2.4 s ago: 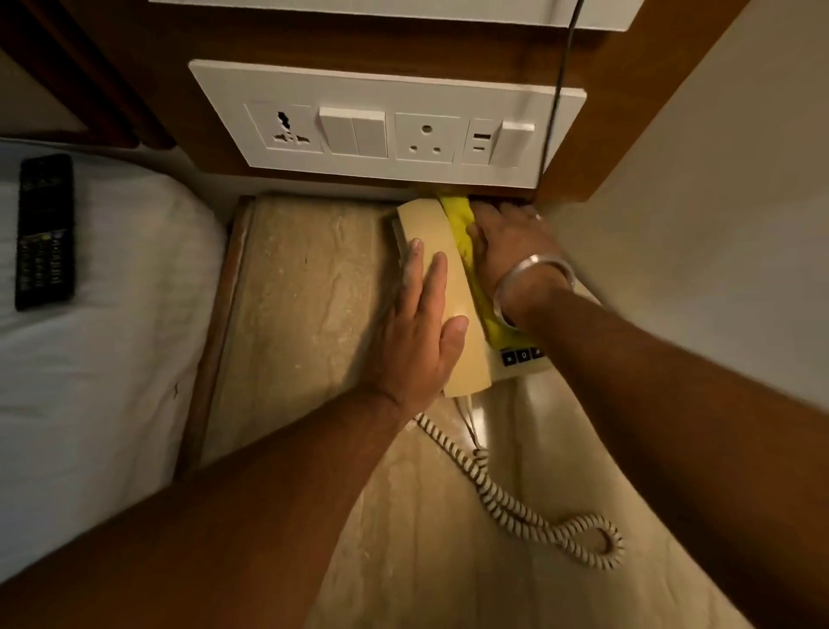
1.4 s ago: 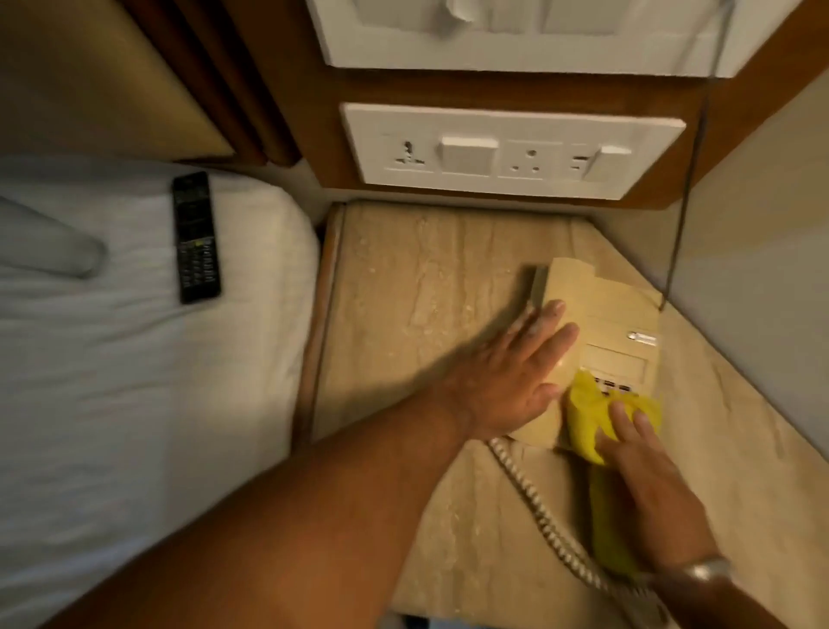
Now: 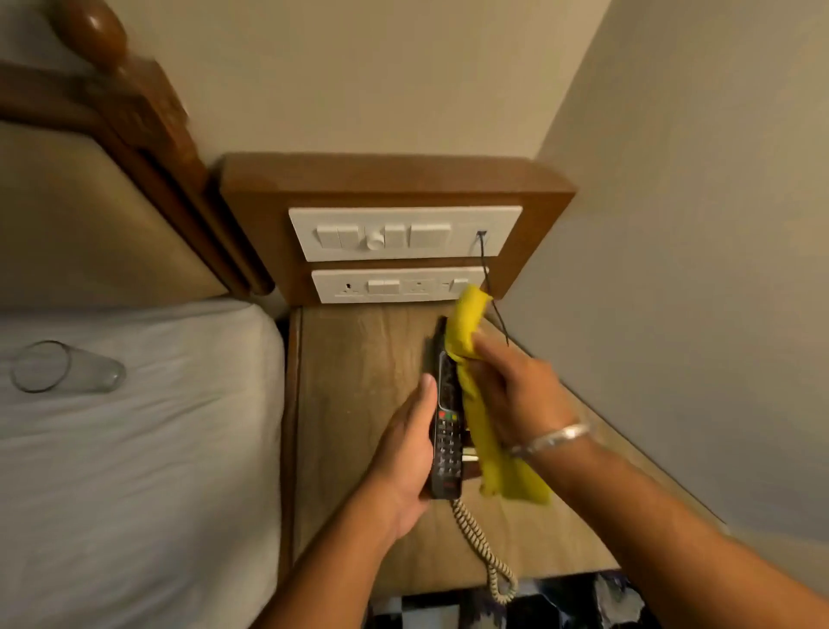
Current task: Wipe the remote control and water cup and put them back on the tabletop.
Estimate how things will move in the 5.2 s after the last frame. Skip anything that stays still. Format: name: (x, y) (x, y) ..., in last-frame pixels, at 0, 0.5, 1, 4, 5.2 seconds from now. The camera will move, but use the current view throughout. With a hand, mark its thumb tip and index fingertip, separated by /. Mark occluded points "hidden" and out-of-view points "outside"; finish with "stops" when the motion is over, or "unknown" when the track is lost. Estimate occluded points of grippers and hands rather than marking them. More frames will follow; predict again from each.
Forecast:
yellow rag: (482, 402) outside hidden hidden hidden
black remote control: (447, 412) (478, 282) (470, 143) (342, 359) (342, 359)
clear drinking glass: (67, 368) (67, 368) (67, 368) hidden (529, 66)
left hand: (425, 366)/(463, 381) (674, 122)/(629, 244) unknown
right hand: (474, 353)/(457, 338) outside unknown

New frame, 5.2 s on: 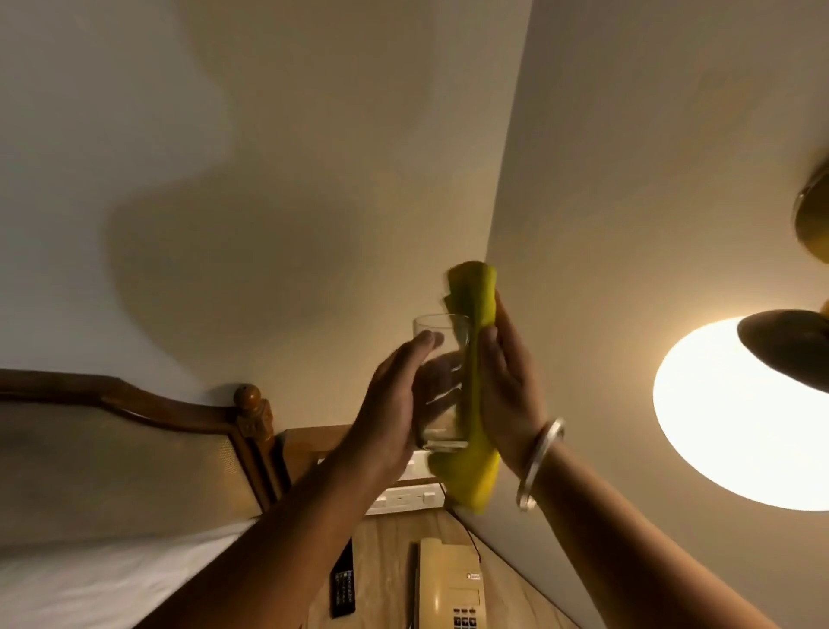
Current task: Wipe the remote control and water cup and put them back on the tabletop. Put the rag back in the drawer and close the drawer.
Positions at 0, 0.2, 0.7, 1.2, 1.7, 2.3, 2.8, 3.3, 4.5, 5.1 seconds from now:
yellow rag: (474, 386) (436, 429) (489, 386) (459, 411) (454, 449) (481, 469) (462, 593) (532, 620) outside outside
clear drinking glass: (442, 381) (410, 366) (451, 399) (426, 376) (413, 401) (422, 411) (377, 475) (387, 548) (383, 555) (383, 555)
left hand: (439, 336)/(449, 338) (433, 318)/(438, 329) (475, 348)/(464, 336) (411, 316)/(426, 321) (397, 345)/(417, 355) (429, 346)/(426, 348) (388, 437)/(372, 445) (406, 551)/(376, 535) outside/(422, 628) outside
right hand: (476, 330)/(479, 289) (447, 379)/(451, 316) (493, 312)/(489, 278) (458, 358)/(464, 302) (444, 398)/(438, 340) (468, 388)/(458, 336) (457, 522)/(440, 495) (550, 606)/(549, 573) outside outside

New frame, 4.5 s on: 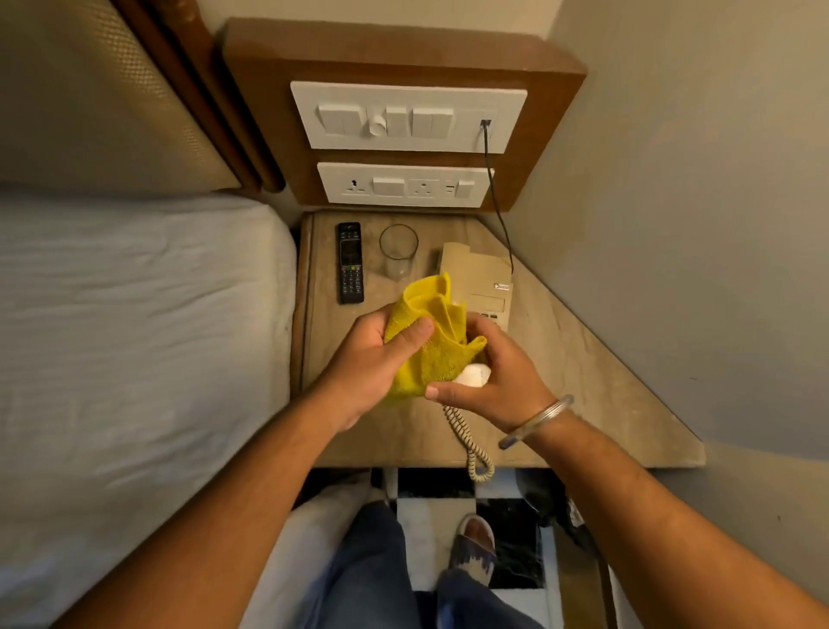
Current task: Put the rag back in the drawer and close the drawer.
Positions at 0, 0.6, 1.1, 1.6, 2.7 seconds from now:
yellow rag: (430, 340) (472, 431) (447, 480) (396, 494) hidden
wooden drawer: hidden hidden (383, 468) (404, 500) hidden
left hand: (436, 314)/(445, 314) (413, 492)/(417, 461) (412, 484)/(417, 468) (423, 588)/(417, 579) (392, 485)/(391, 463)
right hand: (425, 393)/(444, 319) (469, 445)/(469, 424) (444, 511)/(447, 489) (405, 497)/(406, 479) (429, 443)/(428, 430)

